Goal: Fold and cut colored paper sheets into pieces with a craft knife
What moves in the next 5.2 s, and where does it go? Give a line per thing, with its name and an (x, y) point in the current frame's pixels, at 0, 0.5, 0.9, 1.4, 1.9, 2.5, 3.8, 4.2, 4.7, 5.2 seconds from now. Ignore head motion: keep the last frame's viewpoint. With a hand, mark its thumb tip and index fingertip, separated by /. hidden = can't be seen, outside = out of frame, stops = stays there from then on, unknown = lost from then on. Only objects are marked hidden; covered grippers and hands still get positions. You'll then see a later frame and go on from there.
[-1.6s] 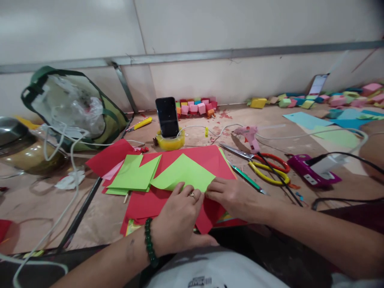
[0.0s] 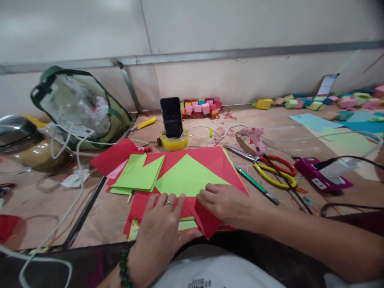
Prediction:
lime green paper sheet folded into a triangle: (188, 178) (191, 179) (192, 180) (192, 178) (192, 178) (203, 189) (203, 179) stops
left hand: (202, 228)/(183, 197) (188, 224)/(174, 199) (186, 225)/(169, 199) (184, 219)/(172, 198) (173, 217)/(170, 197) (180, 203)/(186, 205) (180, 179)/(170, 178) (180, 179)/(172, 178) (179, 180)/(174, 178) (178, 181)/(177, 174)
right hand: (208, 208)/(204, 205) (251, 204)/(238, 201) (258, 194)/(251, 200) (248, 198)/(236, 204) (195, 171)/(197, 162) (225, 195)/(210, 195) (217, 191)/(218, 183) (218, 189)/(218, 182) (218, 189)/(218, 182) (218, 191)/(216, 181)

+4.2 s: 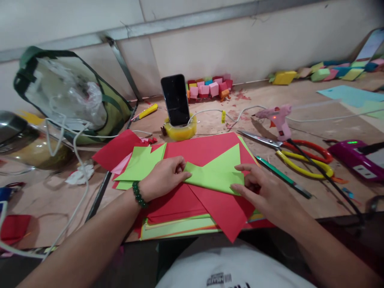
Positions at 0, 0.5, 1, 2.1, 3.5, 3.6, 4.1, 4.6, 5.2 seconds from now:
lime green paper sheet folded into a triangle: (218, 174) (218, 173) (217, 174) (217, 170) (215, 169) (219, 172) (220, 173) (226, 170) (232, 176)
green craft knife: (282, 177) (282, 177) (282, 177) (282, 177) (282, 177) (282, 177) (282, 177) (358, 181) (312, 186)
left hand: (190, 173)/(182, 173) (190, 174)/(184, 172) (188, 175)/(187, 168) (194, 191)/(202, 187) (180, 204)/(184, 195) (180, 203)/(186, 194) (197, 193)/(190, 195) (221, 193)/(211, 167) (235, 204)/(222, 177)
right hand: (236, 183)/(236, 174) (236, 184)/(235, 175) (235, 185)/(232, 173) (227, 199)/(209, 191) (233, 193)/(215, 197) (241, 194)/(224, 198) (292, 181)/(287, 175) (350, 192)/(343, 192) (314, 194)/(302, 188)

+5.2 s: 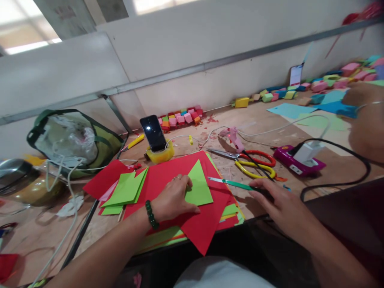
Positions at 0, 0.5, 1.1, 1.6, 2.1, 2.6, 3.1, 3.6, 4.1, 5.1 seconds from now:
lime green paper sheet folded into a triangle: (199, 187) (198, 189) (204, 193) (205, 194) (205, 194) (206, 194) (207, 184) (207, 183) (207, 184) hidden
green craft knife: (238, 185) (225, 185) (238, 203) (234, 212) (236, 213) (236, 211) (238, 195) (235, 197) (235, 199) (236, 213)
left hand: (201, 212)/(191, 190) (195, 194)/(187, 197) (198, 197)/(200, 177) (200, 205)/(209, 189) unknown
right hand: (253, 192)/(250, 189) (238, 186)/(238, 187) (250, 205)/(248, 205) (248, 216)/(246, 214) (253, 217)/(252, 217) (255, 213)/(252, 212) (249, 196)/(244, 195) (249, 197)/(244, 197) (251, 200)/(245, 199) (259, 215)/(250, 214)

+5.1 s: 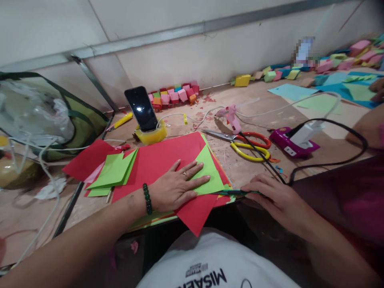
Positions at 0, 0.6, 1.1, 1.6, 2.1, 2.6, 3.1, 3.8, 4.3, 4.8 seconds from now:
lime green paper sheet folded into a triangle: hidden (214, 176) (215, 176) (216, 177) (216, 178) (227, 184) (226, 183) (230, 183) (234, 183) (231, 182)
green craft knife: (231, 193) (238, 196) (235, 198) (232, 201) (231, 200) (243, 204) (241, 205) (235, 206) (241, 205) (237, 208)
right hand: (251, 194)/(242, 193) (256, 198)/(246, 195) (255, 202)/(245, 198) (253, 203)/(241, 200) (255, 203)/(244, 199) (259, 208)/(249, 204) (262, 210)/(251, 205) (258, 211)/(247, 208) (261, 211)/(251, 206) (258, 213)/(248, 209)

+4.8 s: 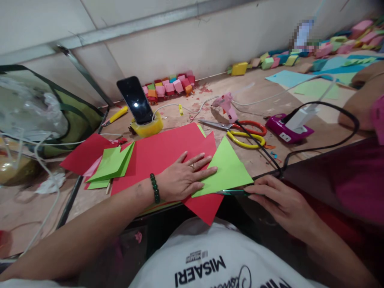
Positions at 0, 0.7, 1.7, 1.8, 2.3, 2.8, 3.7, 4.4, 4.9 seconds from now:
lime green paper sheet folded into a triangle: (227, 168) (226, 165) (225, 165) (225, 165) (224, 165) (223, 166) (223, 166) (219, 168) (211, 164)
lime green paper strip: hidden hidden hidden hidden hidden hidden hidden (196, 160) (138, 164)
green craft knife: (233, 192) (235, 188) (228, 192) (227, 192) (223, 192) (220, 193) (219, 213) (235, 148) (200, 120)
right hand: (253, 195)/(243, 192) (254, 195)/(245, 190) (250, 195)/(240, 191) (249, 195)/(238, 191) (246, 193)/(235, 190) (242, 195)/(231, 191) (245, 209)/(235, 209) (248, 151)/(241, 147) (224, 157)/(227, 145)

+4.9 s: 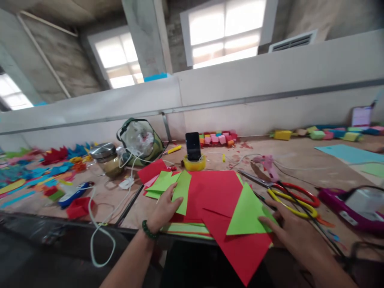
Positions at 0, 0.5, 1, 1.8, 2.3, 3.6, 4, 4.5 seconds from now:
lime green paper sheet folded into a triangle: (249, 214) (261, 211) (274, 208) (217, 190) (240, 207) (214, 180) (216, 180) (220, 188)
lime green paper strip: (182, 190) (154, 180) (156, 175) (153, 178) stops
red paper triangle: (227, 205) (227, 205) (227, 205) (227, 205) (257, 207) (204, 160) (206, 158) (217, 162)
left hand: (182, 197)/(178, 183) (157, 182)/(156, 176) (154, 177)/(151, 171) (217, 189)/(215, 189) (235, 208)/(234, 195) (219, 172)/(217, 176) (221, 173)/(220, 179) (227, 184)/(228, 183)
right hand: (263, 213)/(267, 202) (288, 212)/(285, 197) (293, 211)/(302, 200) (257, 246)/(249, 209) (275, 250)/(261, 240) unknown

